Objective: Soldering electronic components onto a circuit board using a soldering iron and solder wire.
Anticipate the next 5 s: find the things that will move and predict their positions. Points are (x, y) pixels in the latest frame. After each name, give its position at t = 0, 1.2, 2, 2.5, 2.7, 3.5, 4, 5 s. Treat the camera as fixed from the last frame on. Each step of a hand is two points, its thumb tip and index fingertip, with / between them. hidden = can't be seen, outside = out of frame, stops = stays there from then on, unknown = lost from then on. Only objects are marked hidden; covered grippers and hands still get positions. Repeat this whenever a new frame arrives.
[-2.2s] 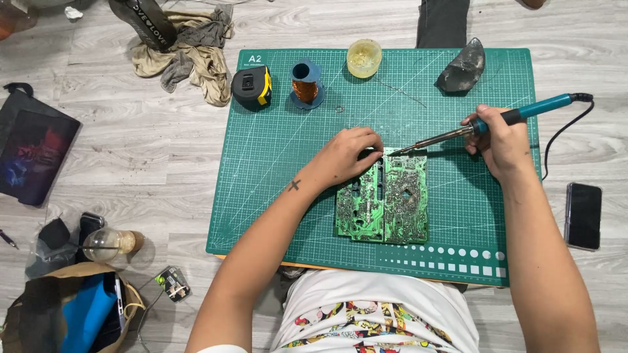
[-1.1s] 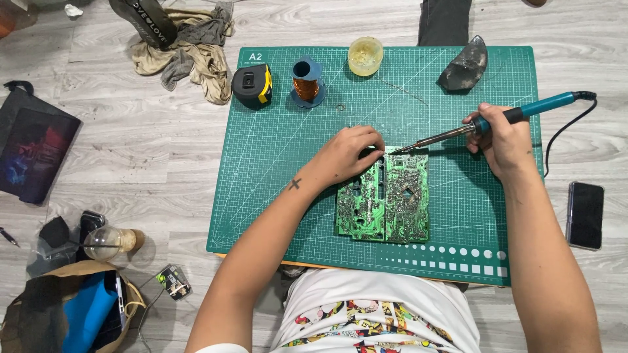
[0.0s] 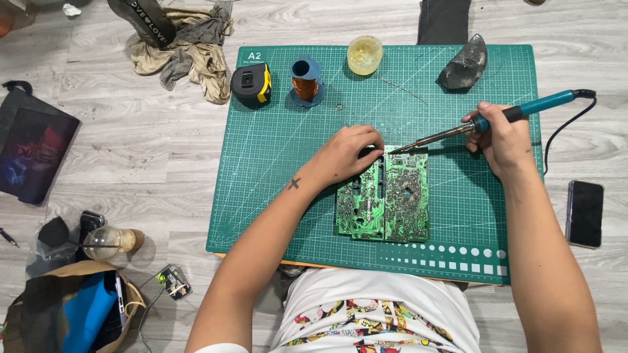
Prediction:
right hand: (479, 102)/(473, 120) (489, 99)/(487, 115) (487, 101)/(480, 116) (487, 101)/(480, 117) (487, 101)/(480, 117) (492, 99)/(489, 111) (486, 102)/(480, 118) (490, 101)/(489, 118)

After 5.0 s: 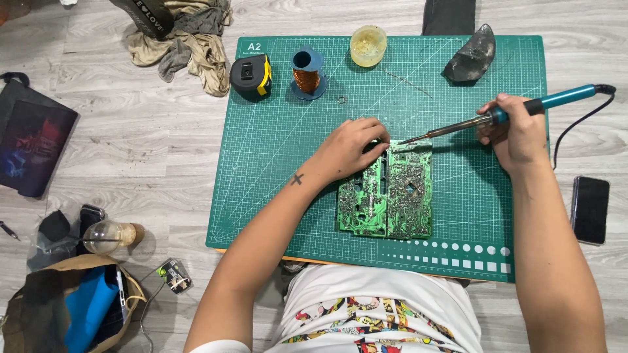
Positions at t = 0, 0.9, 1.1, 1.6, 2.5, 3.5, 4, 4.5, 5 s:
teal soldering iron: (496, 116) (499, 116) (500, 116) (502, 114) (499, 107) (455, 97) stops
left hand: (387, 145)/(385, 145) (387, 136)/(388, 133) (373, 121)/(377, 126) (383, 131)/(385, 116) (374, 131)/(370, 129) (374, 128)/(376, 134) (382, 134)/(380, 137) (389, 140)/(389, 138) (392, 146)/(396, 142)
right hand: (498, 94)/(496, 112) (504, 94)/(491, 111) (505, 95)/(492, 110) (509, 92)/(497, 107) (500, 84)/(490, 99) (403, 143)/(402, 131) (401, 138)/(401, 136) (409, 137)/(406, 133) (399, 143)/(400, 133)

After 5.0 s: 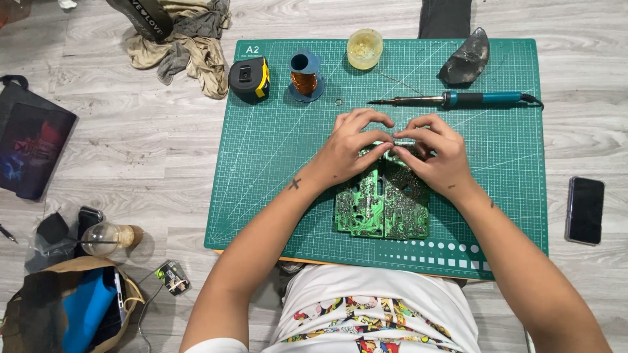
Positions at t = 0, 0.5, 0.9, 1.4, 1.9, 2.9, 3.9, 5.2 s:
left hand: (389, 147)/(392, 144) (391, 146)/(392, 142) (380, 134)/(382, 132) (359, 119)/(358, 120) (359, 123)/(362, 113) (363, 123)/(366, 110) (364, 122)/(365, 107) (368, 125)/(367, 123)
right hand: (396, 144)/(397, 134) (400, 143)/(401, 136) (435, 139)/(435, 128) unknown

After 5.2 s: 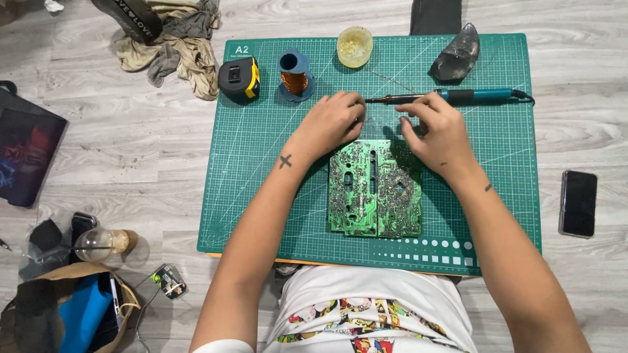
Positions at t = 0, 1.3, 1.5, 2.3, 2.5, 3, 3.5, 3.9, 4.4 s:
teal soldering iron: (442, 96) (442, 96) (442, 96) (517, 80) (533, 82) (524, 94) (485, 101) (489, 107) (484, 109)
left hand: (359, 124)/(358, 123) (371, 123)/(374, 119) (369, 131)/(370, 128) (376, 135)/(377, 135) (378, 138)/(377, 139) stops
right hand: (404, 118)/(399, 110) (442, 102)/(445, 80) (445, 109)/(453, 86) (539, 68)/(544, 73) (554, 73)/(553, 86) (534, 74)/(519, 80) (491, 83)/(478, 99) (485, 84)/(479, 102) (479, 86)/(471, 108)

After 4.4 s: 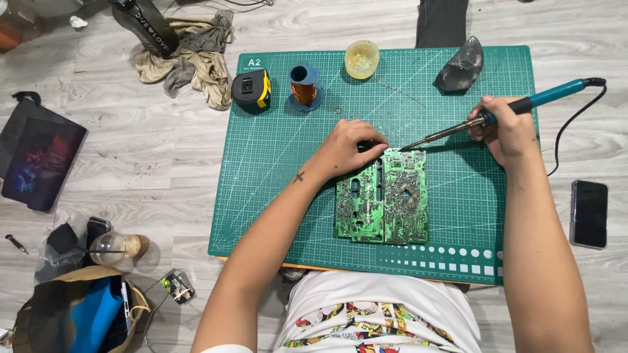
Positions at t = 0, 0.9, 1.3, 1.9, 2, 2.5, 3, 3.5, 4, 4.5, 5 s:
left hand: (387, 147)/(386, 148) (386, 149)/(385, 149) (386, 151)/(385, 151) (386, 150)/(385, 151) (385, 150)/(385, 151) (386, 150)/(385, 150) (383, 145)/(385, 146) (372, 144)/(374, 144) (367, 149)/(368, 151) (379, 153)/(381, 146) (387, 152)/(385, 151)

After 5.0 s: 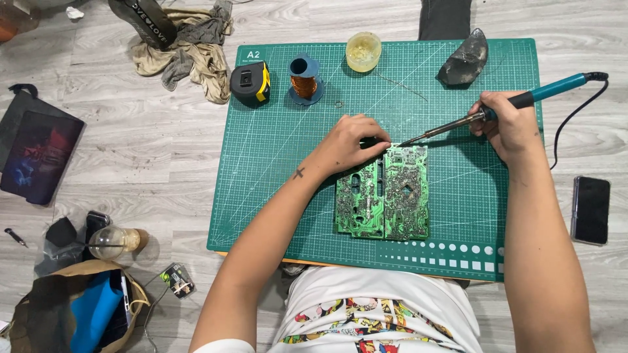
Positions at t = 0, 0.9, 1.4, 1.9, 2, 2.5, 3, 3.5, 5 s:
teal soldering iron: (490, 112) (511, 105) (484, 121) (479, 120) (477, 121) stops
left hand: (389, 146)/(387, 145) (375, 145)/(371, 146) (368, 146)/(364, 147) (368, 144)/(364, 145) (369, 144)/(364, 144) (369, 145)/(365, 146) (368, 145)/(368, 145) (368, 146)/(368, 146) (360, 145)/(359, 145)
right hand: (481, 93)/(474, 110) (494, 103)/(492, 100) (462, 115)/(459, 118) (455, 118)/(454, 120) (452, 119)/(451, 122) (449, 120)/(449, 124) stops

